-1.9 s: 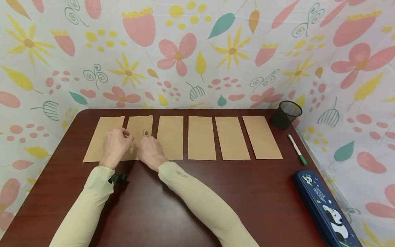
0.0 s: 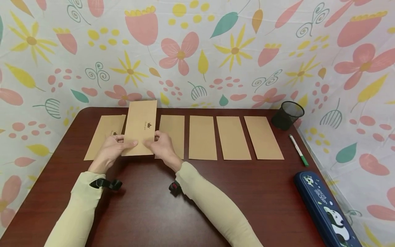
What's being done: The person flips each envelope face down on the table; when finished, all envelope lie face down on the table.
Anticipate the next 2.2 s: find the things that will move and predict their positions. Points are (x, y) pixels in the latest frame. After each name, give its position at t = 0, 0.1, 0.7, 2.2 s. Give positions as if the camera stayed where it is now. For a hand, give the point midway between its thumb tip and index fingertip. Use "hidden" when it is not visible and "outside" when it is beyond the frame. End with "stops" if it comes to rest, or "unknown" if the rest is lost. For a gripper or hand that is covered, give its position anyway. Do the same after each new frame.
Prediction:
brown paper envelope: (140, 128) (140, 127) (138, 123) (138, 137)
left hand: (142, 139) (141, 140) (145, 132) (136, 147)
right hand: (152, 142) (152, 142) (142, 139) (154, 150)

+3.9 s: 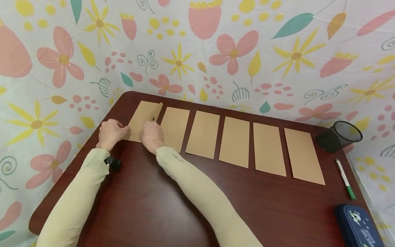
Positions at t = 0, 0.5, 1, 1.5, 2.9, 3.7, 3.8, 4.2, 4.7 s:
brown paper envelope: (143, 121) (140, 119) (137, 118) (141, 115) (131, 107) (134, 112) (136, 113) (140, 117) (141, 122)
left hand: (132, 131) (135, 126) (138, 124) (140, 123) (144, 117) (132, 121) (133, 121) (134, 126) (137, 129)
right hand: (152, 134) (157, 133) (154, 128) (152, 126) (138, 126) (151, 126) (150, 129) (153, 135) (153, 136)

